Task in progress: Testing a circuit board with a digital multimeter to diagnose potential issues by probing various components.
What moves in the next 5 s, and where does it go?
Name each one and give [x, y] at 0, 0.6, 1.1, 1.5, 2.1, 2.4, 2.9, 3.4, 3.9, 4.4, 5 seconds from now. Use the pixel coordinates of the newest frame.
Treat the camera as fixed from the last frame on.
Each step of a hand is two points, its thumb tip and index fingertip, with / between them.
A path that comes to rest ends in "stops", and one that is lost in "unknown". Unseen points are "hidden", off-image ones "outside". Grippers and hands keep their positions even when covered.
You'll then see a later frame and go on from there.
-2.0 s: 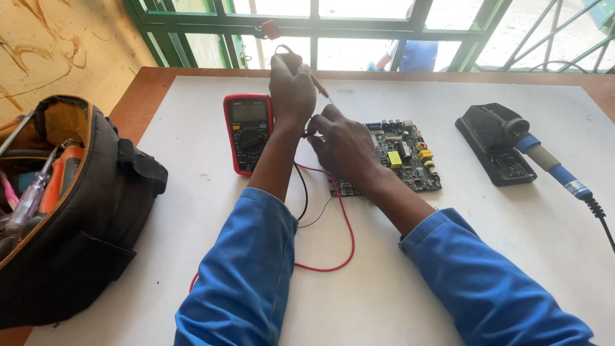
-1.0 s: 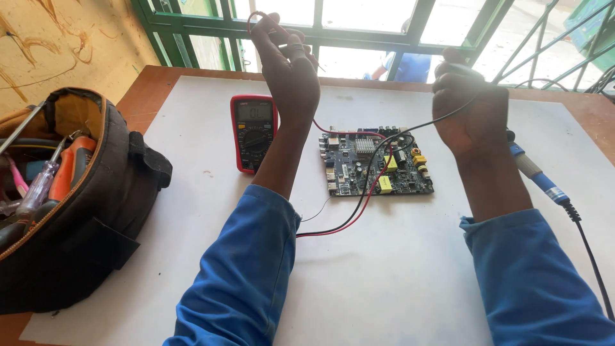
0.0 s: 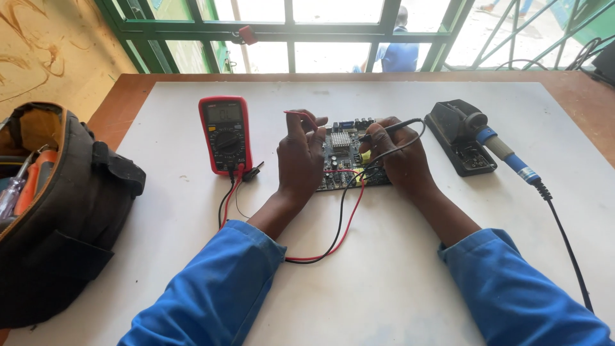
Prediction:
black multimeter probe: [389, 129] [380, 133] [382, 136] [383, 137] [382, 140] [385, 149] stops
left hand: [321, 125]/[314, 121] [310, 131]/[308, 120] [315, 140]/[311, 124] stops
right hand: [372, 124]/[363, 132] [366, 127]/[360, 140] [365, 128]/[360, 144] [366, 127]/[358, 144] [365, 134]/[358, 145] [368, 142]/[359, 144] stops

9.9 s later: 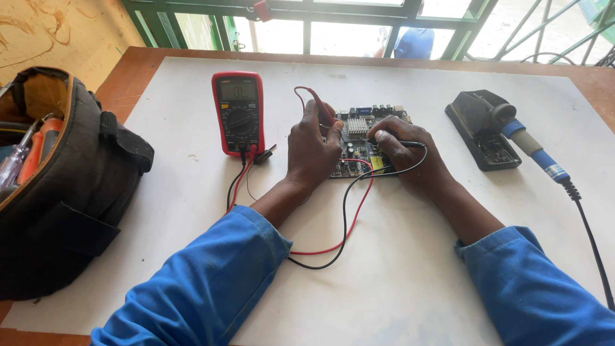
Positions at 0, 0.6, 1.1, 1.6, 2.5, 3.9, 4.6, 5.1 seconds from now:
red multimeter probe: [324, 109] [323, 109] [342, 111] [356, 122] [354, 121] stops
left hand: [337, 124]/[334, 114] [337, 125]/[334, 114] [358, 125]/[353, 116] [366, 141]/[364, 131] [362, 139]/[361, 131] stops
right hand: [379, 127]/[368, 130] [380, 127]/[369, 130] [379, 129]/[368, 133] [379, 129]/[369, 132] [378, 130]/[369, 132] [376, 138]/[374, 135] stops

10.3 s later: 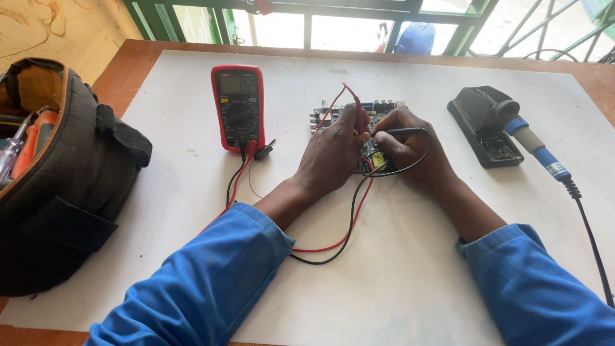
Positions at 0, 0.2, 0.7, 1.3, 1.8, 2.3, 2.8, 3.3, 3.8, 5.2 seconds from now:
black multimeter probe: [399, 131] [399, 131] [398, 131] [398, 131] [399, 131] [399, 131] [399, 131] [399, 131] [399, 130] [407, 118]
right hand: [379, 133]/[378, 126] [378, 132]/[377, 126] [377, 133]/[378, 127] [377, 134]/[378, 128] [376, 134]/[377, 128] [376, 134]/[378, 128] [377, 134]/[378, 128] [378, 133]/[377, 128] [376, 133]/[378, 127] [386, 116]/[383, 109]

